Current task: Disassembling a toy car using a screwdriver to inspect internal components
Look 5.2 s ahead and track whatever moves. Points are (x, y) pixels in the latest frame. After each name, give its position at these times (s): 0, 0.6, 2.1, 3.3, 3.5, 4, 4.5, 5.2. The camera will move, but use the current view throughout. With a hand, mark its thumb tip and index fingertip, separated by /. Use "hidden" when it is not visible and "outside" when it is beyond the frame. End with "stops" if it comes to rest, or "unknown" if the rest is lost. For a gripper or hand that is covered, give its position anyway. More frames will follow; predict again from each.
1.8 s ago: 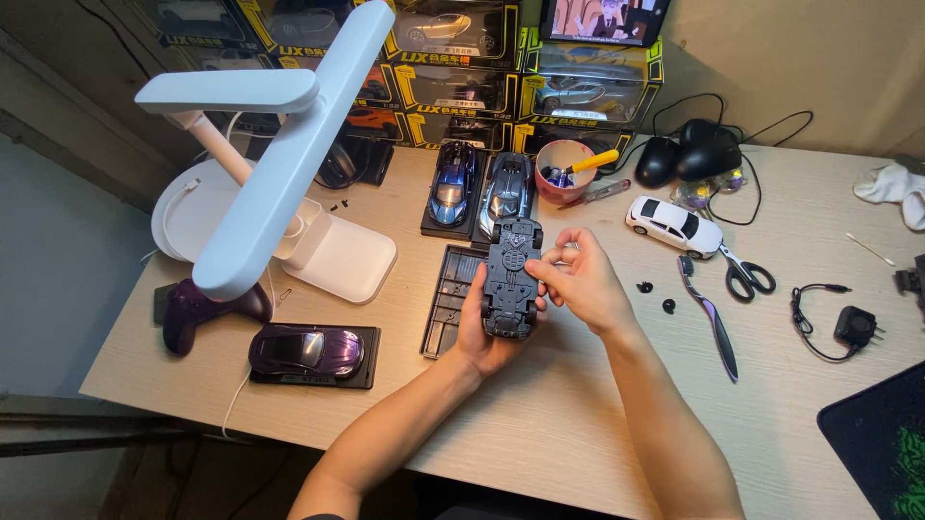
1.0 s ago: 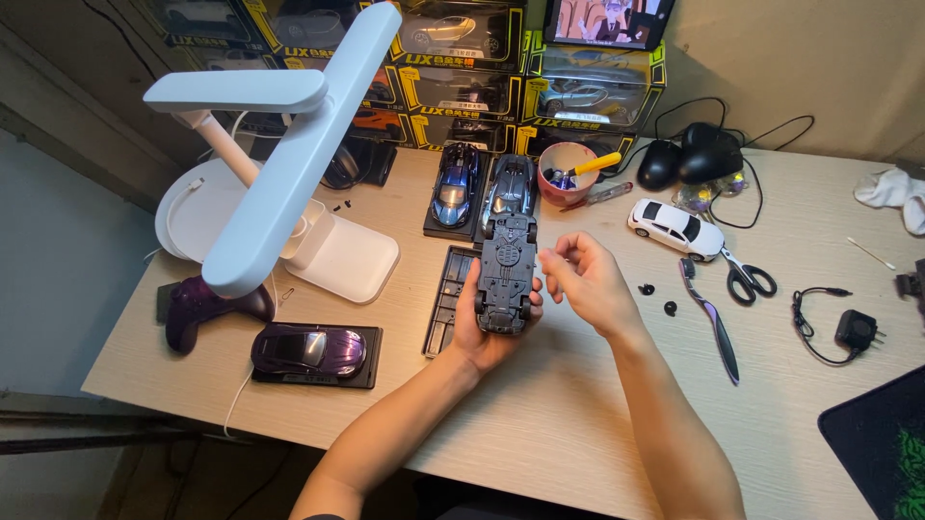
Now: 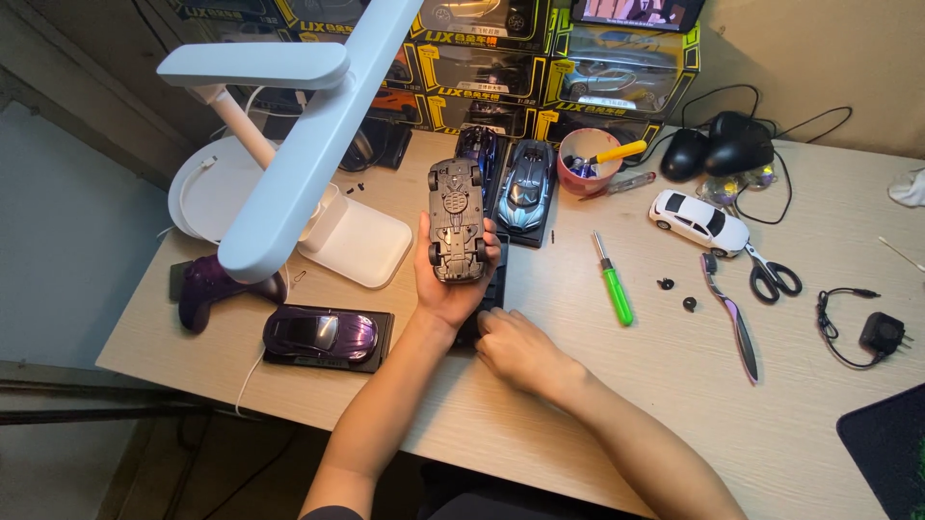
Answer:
black toy car: (457, 221) (460, 221) (463, 221) (470, 226) (484, 233) (539, 270) (562, 296) (565, 302)
black plastic display base: (487, 295) (492, 300) (495, 343) (509, 310) (509, 301) stops
left hand: (421, 212)/(479, 210) (426, 214)/(485, 213) (429, 214)/(486, 211) (436, 214)/(492, 215) (451, 220)/(506, 224) (513, 251)/(563, 270) (537, 271)/(580, 293) (549, 277)/(584, 298)
right hand: (476, 353)/(490, 354) (485, 358)/(496, 348) (518, 365)/(522, 359) (514, 341)/(521, 333) (547, 308)/(555, 313) (578, 280)/(577, 273) (558, 275)/(561, 274) (555, 284)/(562, 283)

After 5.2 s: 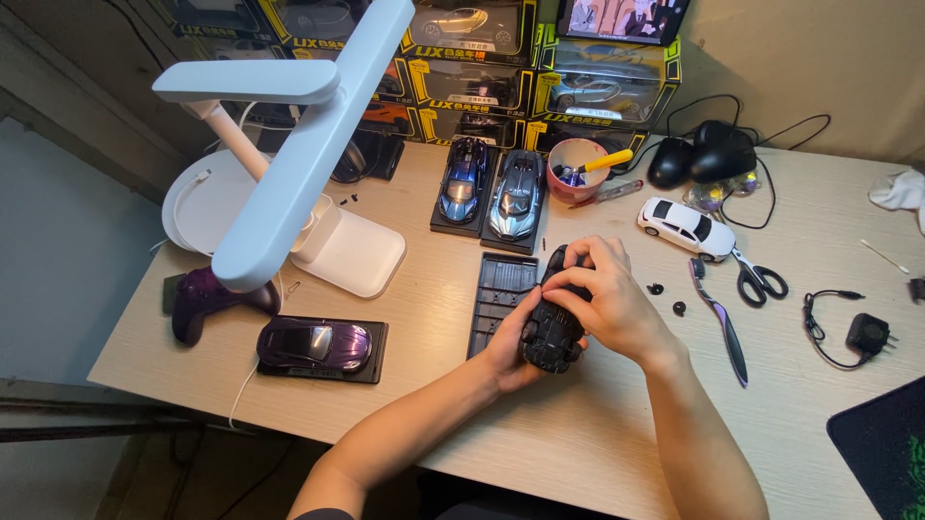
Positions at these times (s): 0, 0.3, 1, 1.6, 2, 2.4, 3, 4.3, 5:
black toy car: (556, 309) (556, 310) (556, 308) (556, 308) (556, 311) (555, 309) (553, 306) (542, 294) (538, 297)
left hand: (540, 284)/(574, 304) (538, 284)/(576, 304) (537, 286)/(577, 308) (537, 285)/(575, 309) (538, 286)/(576, 309) (536, 284)/(576, 308) (528, 284)/(573, 302) (510, 274)/(564, 289) (504, 274)/(562, 296)

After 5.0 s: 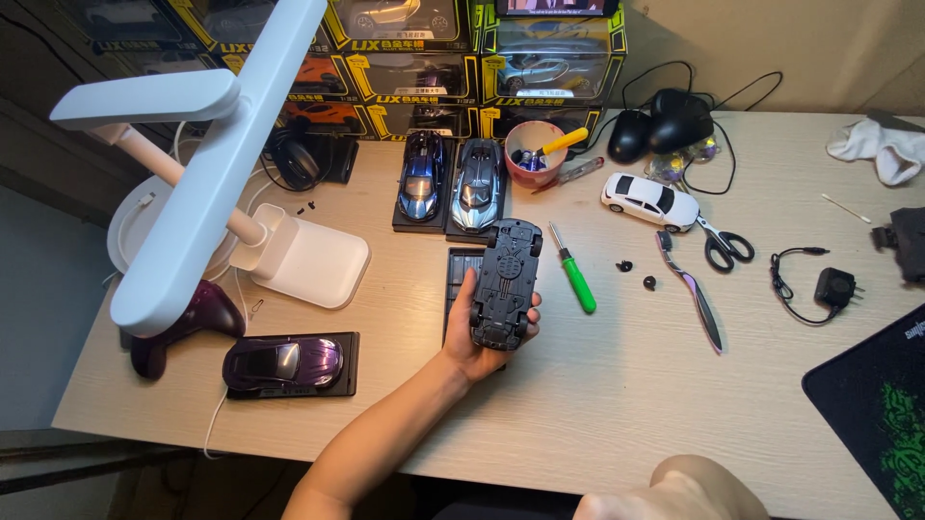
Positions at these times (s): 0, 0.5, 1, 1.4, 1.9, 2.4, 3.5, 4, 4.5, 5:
black toy car: (506, 285) (502, 278) (499, 278) (500, 278) (513, 283) (519, 289) (517, 289) (522, 292) stops
green-handled screwdriver: (574, 273) (574, 273) (567, 267) (591, 256) (609, 249) (581, 258) (576, 262) (589, 272) stops
left hand: (469, 266)/(530, 281) (467, 263)/(527, 274) (463, 262)/(524, 275) (466, 262)/(524, 273) (483, 268)/(535, 277) (489, 271)/(541, 281) (487, 269)/(540, 282) (493, 273)/(545, 288) stops

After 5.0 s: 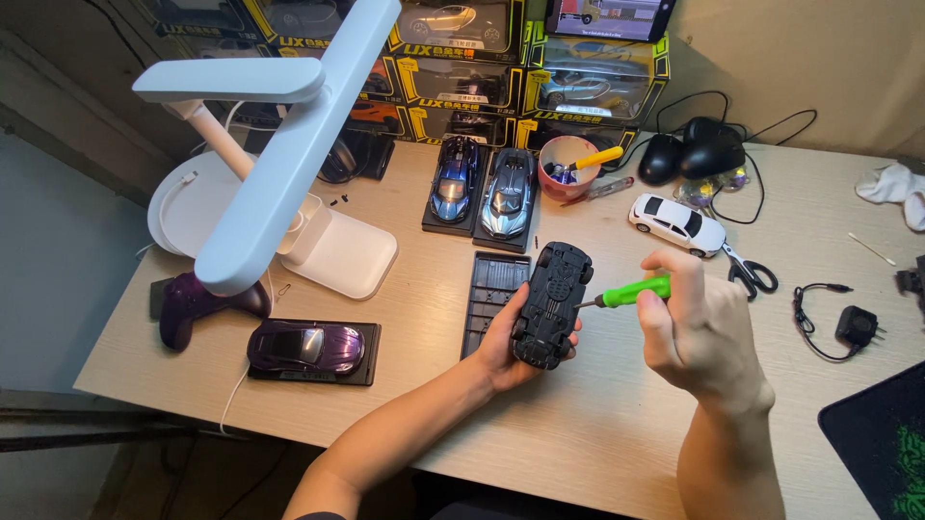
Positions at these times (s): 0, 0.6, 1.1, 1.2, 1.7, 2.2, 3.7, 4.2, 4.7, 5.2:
black toy car: (552, 305) (556, 309) (557, 310) (557, 310) (556, 310) (558, 313) (540, 301) (540, 302) (558, 327) (560, 327)
green-handled screwdriver: (629, 293) (629, 299) (631, 300) (628, 303) (632, 307) (634, 309) (606, 291) (606, 286) (618, 309) (620, 312)
left hand: (527, 285)/(575, 303) (532, 288)/(579, 307) (533, 289)/(578, 309) (532, 288)/(578, 309) (533, 288)/(578, 309) (535, 289)/(579, 311) (517, 283)/(560, 299) (519, 282)/(560, 301) (535, 308)/(580, 323) (538, 308)/(582, 323)
right hand: (652, 291)/(654, 268) (639, 293)/(646, 282) (625, 283)/(647, 279) (621, 289)/(646, 290) (622, 287)/(664, 300) (631, 288)/(661, 299) (603, 282)/(631, 282) (618, 282)/(634, 272) (634, 304)/(643, 285) (639, 296)/(659, 297)

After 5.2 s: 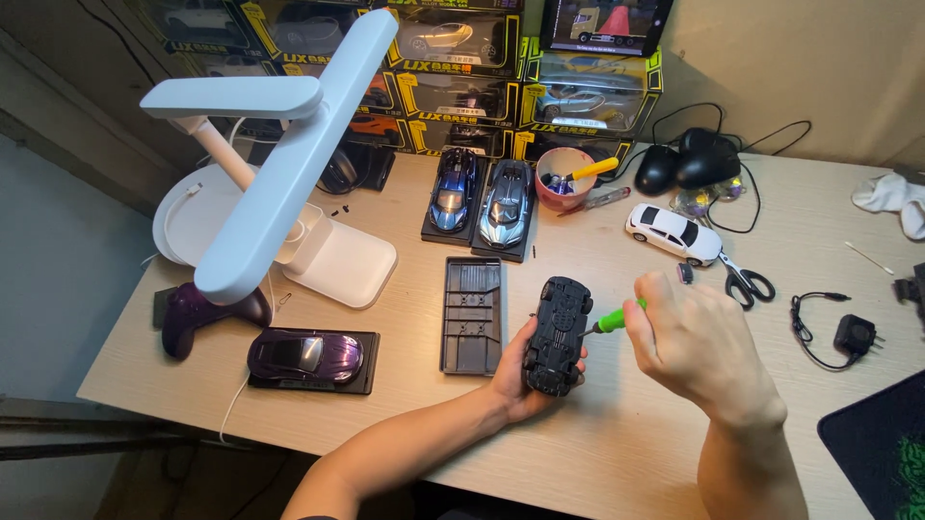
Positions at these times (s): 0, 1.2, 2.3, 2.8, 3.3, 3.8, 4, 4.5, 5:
right hand: (634, 303)/(654, 305) (629, 310)/(642, 292) (635, 312)/(674, 311) (629, 313)/(666, 316) (627, 309)/(663, 316) (617, 327)/(644, 313) (646, 322)/(657, 311) (646, 330)/(664, 317) (630, 328)/(650, 298)

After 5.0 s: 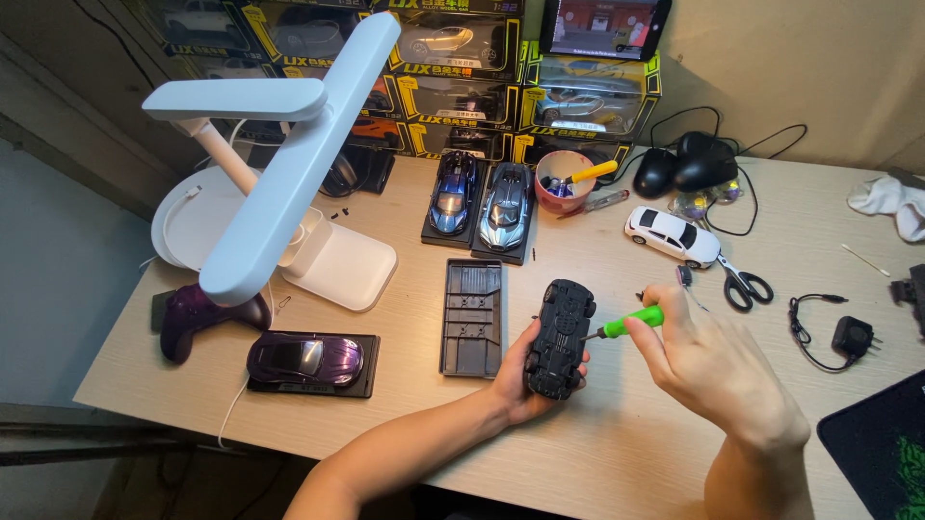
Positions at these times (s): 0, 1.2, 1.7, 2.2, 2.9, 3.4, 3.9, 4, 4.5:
green-handled screwdriver: (626, 325) (626, 334) (628, 334) (627, 333) (636, 318) (596, 299) (589, 303) (591, 301) (588, 312)
right hand: (631, 330)/(651, 300) (624, 334)/(659, 316) (627, 324)/(675, 332) (627, 341)/(668, 330) (634, 328)/(646, 304) (606, 292)/(608, 285) (595, 296)/(599, 294) (599, 295)/(603, 291) (593, 303)/(615, 316)

